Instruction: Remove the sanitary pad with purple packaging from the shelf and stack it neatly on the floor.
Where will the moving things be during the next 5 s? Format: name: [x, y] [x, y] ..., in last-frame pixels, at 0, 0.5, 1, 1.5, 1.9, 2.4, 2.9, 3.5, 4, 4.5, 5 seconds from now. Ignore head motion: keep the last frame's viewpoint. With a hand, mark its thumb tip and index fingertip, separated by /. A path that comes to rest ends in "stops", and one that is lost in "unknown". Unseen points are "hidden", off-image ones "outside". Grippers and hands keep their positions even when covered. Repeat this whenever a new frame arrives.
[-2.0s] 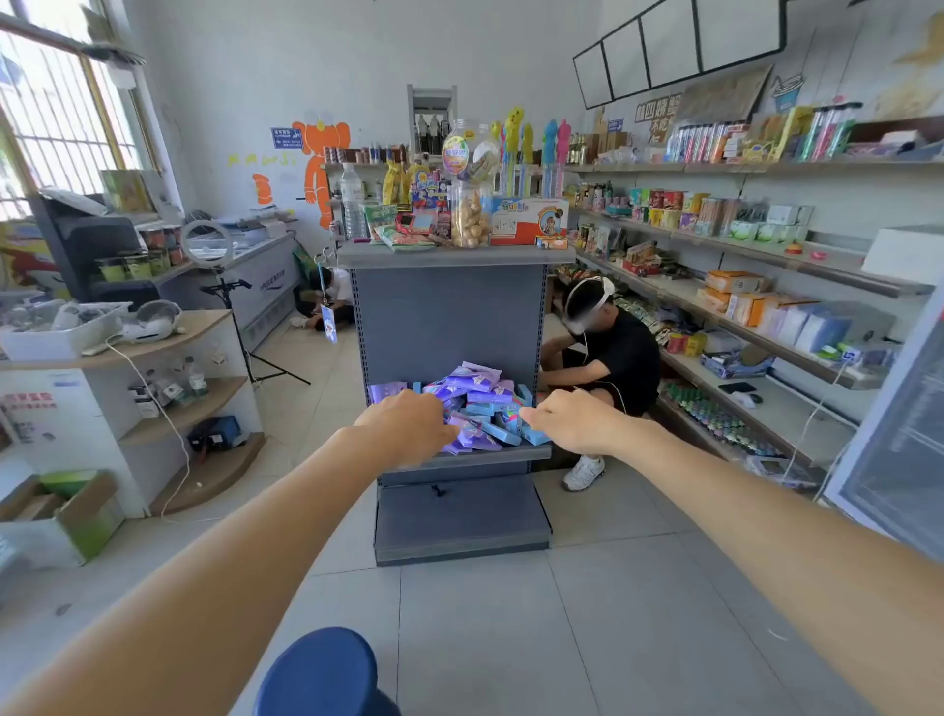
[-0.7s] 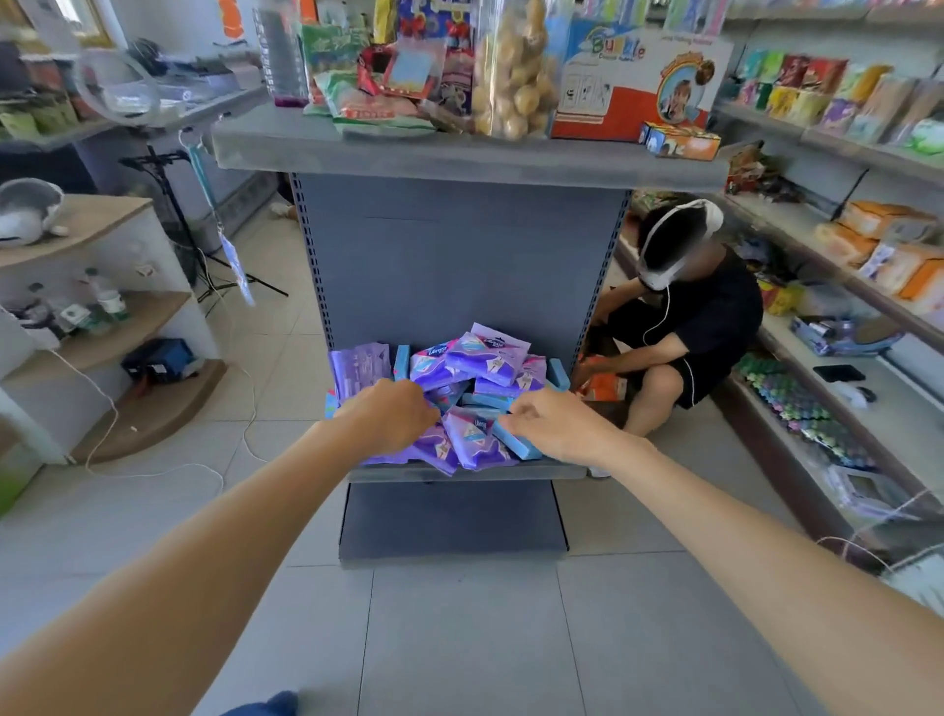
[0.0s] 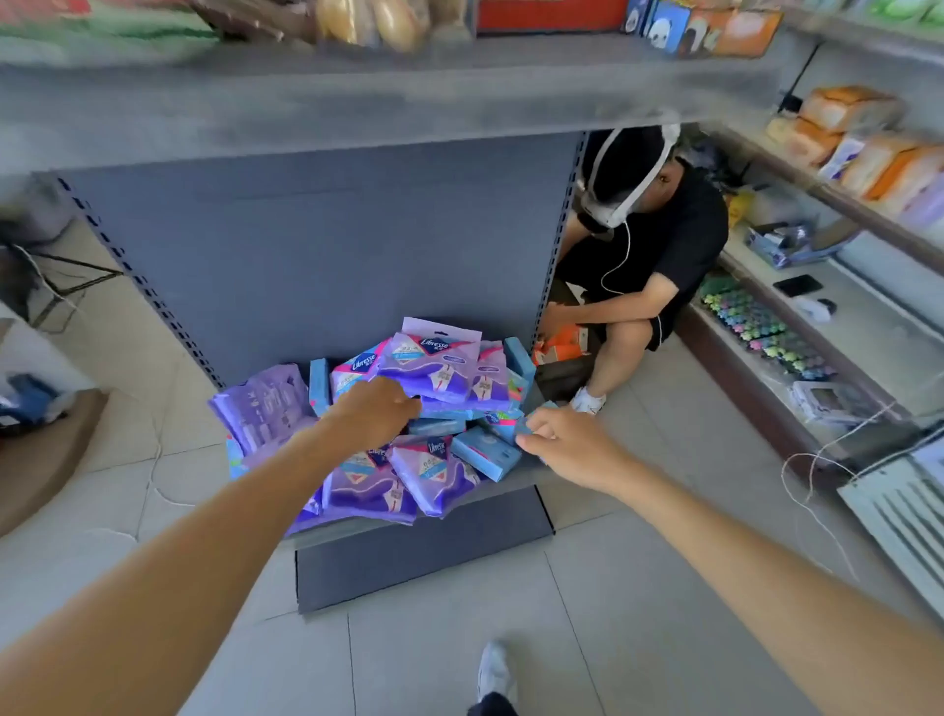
stack of purple Libresse pad packs: [438, 363] [438, 363] [439, 367] [451, 371] [507, 361] [645, 420] [774, 622] [636, 651] [563, 656] stops
left hand: [401, 399]/[402, 395] [413, 355]/[380, 348] [412, 374]/[395, 376] [415, 376]/[405, 384] [486, 374]/[490, 364] [620, 439]/[616, 420] [766, 596]/[736, 585] [623, 631]/[619, 624] [557, 634]/[550, 619] [555, 632]/[552, 623] [551, 638]/[540, 611]
right hand: [518, 433]/[535, 437] [504, 385]/[515, 397] [502, 368]/[530, 358] [492, 376]/[508, 381] [554, 388]/[549, 374] [677, 441]/[674, 442] [791, 659]/[799, 665] [636, 673]/[651, 693] [556, 674]/[571, 685] [557, 666]/[570, 677] [559, 675]/[564, 689]

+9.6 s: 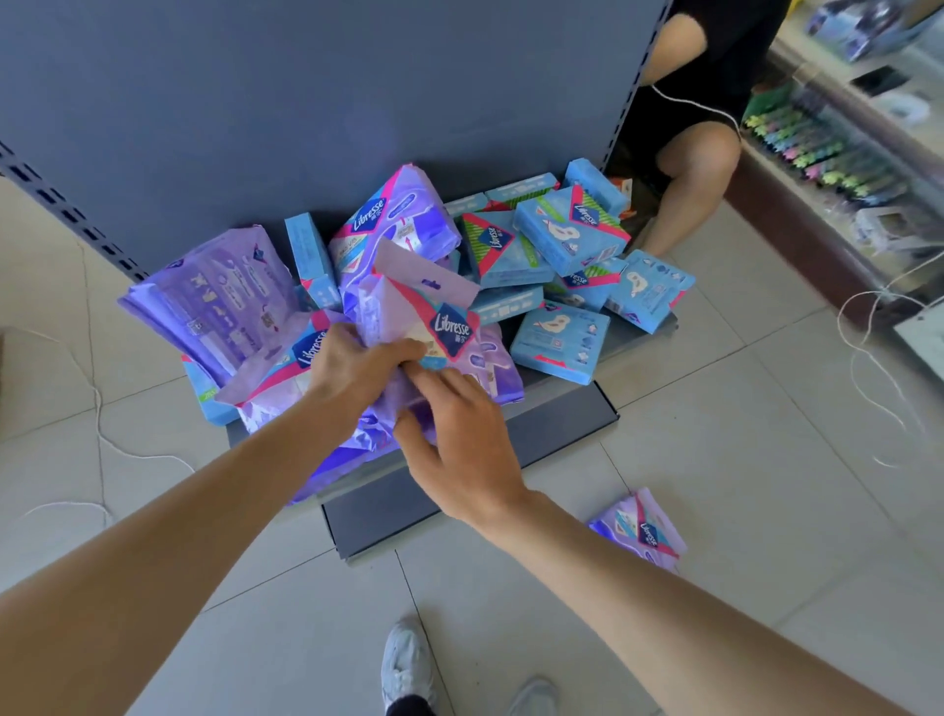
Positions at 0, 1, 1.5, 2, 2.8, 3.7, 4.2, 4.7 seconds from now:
purple Libresse pad packs: [417, 325] [751, 600] [617, 631] [585, 599] [579, 594] [565, 594] stops
left hand: [436, 346]/[394, 342] [755, 593]/[691, 544] [611, 603]/[598, 565] [576, 582]/[566, 555] [557, 569]/[558, 547] [691, 478]/[699, 474] [388, 385]/[408, 382] [166, 329]/[203, 322]
right hand: [402, 403]/[394, 369] [787, 635]/[771, 628] [628, 657]/[632, 665] [596, 612]/[595, 623] [584, 618]/[592, 628] [773, 536]/[767, 535] [552, 429]/[565, 421] [373, 429]/[374, 453]

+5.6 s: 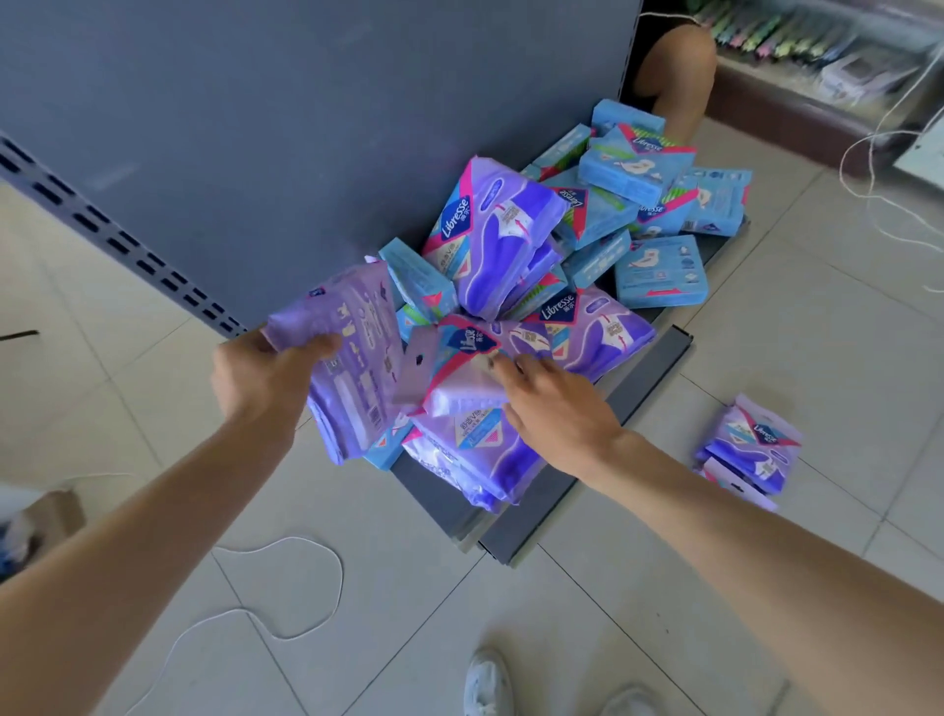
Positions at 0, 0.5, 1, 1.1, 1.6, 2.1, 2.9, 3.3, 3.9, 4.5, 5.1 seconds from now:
purple pad packs with printed back: [347, 359] [397, 408] [552, 291] [556, 306] [642, 330] [925, 425] outside [843, 412] [777, 429] [780, 446] [785, 436]
purple Libresse pad pack: [457, 369] [419, 328] hidden hidden hidden hidden hidden hidden hidden hidden hidden
left hand: [344, 340]/[316, 346] [351, 307]/[357, 315] [445, 342]/[443, 316] [458, 350]/[470, 325] [557, 369]/[585, 354] outside/[845, 415] outside/[903, 363] [832, 389]/[804, 383] [761, 405]/[741, 415] [765, 426]/[753, 425] [768, 407]/[739, 394]
right hand: [531, 425]/[515, 374] [515, 388]/[492, 341] [669, 308]/[669, 287] [652, 342]/[648, 314] [719, 361]/[711, 369] outside outside [876, 426]/[882, 414] [792, 431]/[800, 429] [795, 451]/[802, 451] [823, 436]/[837, 453]

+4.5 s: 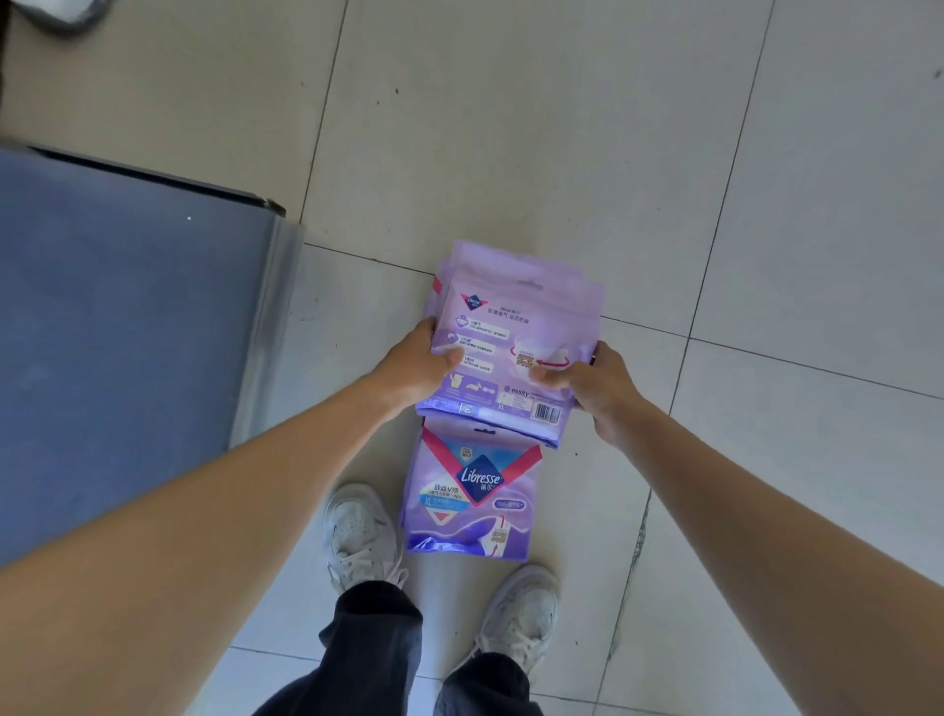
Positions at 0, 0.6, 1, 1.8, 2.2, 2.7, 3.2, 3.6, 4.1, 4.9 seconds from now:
left hand: [465, 347]/[457, 335] [449, 315]/[407, 293] [403, 284]/[389, 248] unknown
right hand: [525, 374]/[543, 348] [553, 334]/[594, 328] [606, 314]/[613, 293] unknown

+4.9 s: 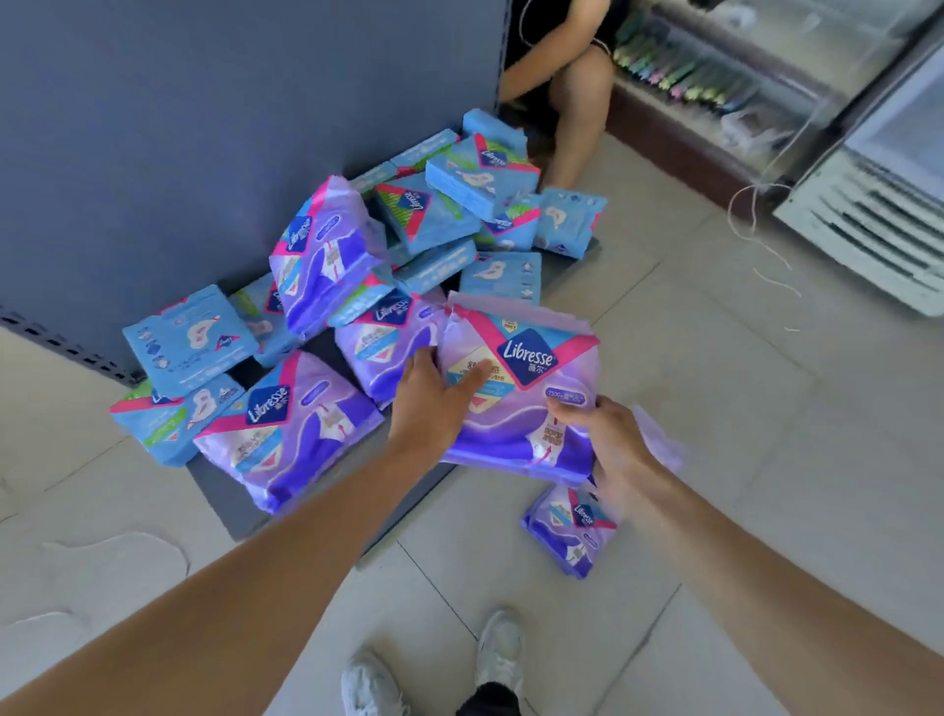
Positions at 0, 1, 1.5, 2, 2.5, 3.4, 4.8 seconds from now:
purple Libresse pad packs: [519, 388] [618, 541] [582, 523] [585, 521] stops
purple Libresse pad pack: [327, 254] [327, 254] [327, 254] [327, 254] [327, 254] [327, 254] [301, 253]
left hand: [494, 357]/[456, 360] [616, 516]/[595, 505] [578, 506]/[562, 492] [568, 506]/[561, 489] [592, 485]/[582, 471] [459, 325]/[451, 311] [267, 440]/[260, 463]
right hand: [531, 402]/[544, 399] [637, 554]/[644, 551] [593, 533]/[600, 535] [599, 533]/[601, 539] [651, 554]/[658, 555] [610, 227]/[631, 228] [320, 244]/[367, 230]

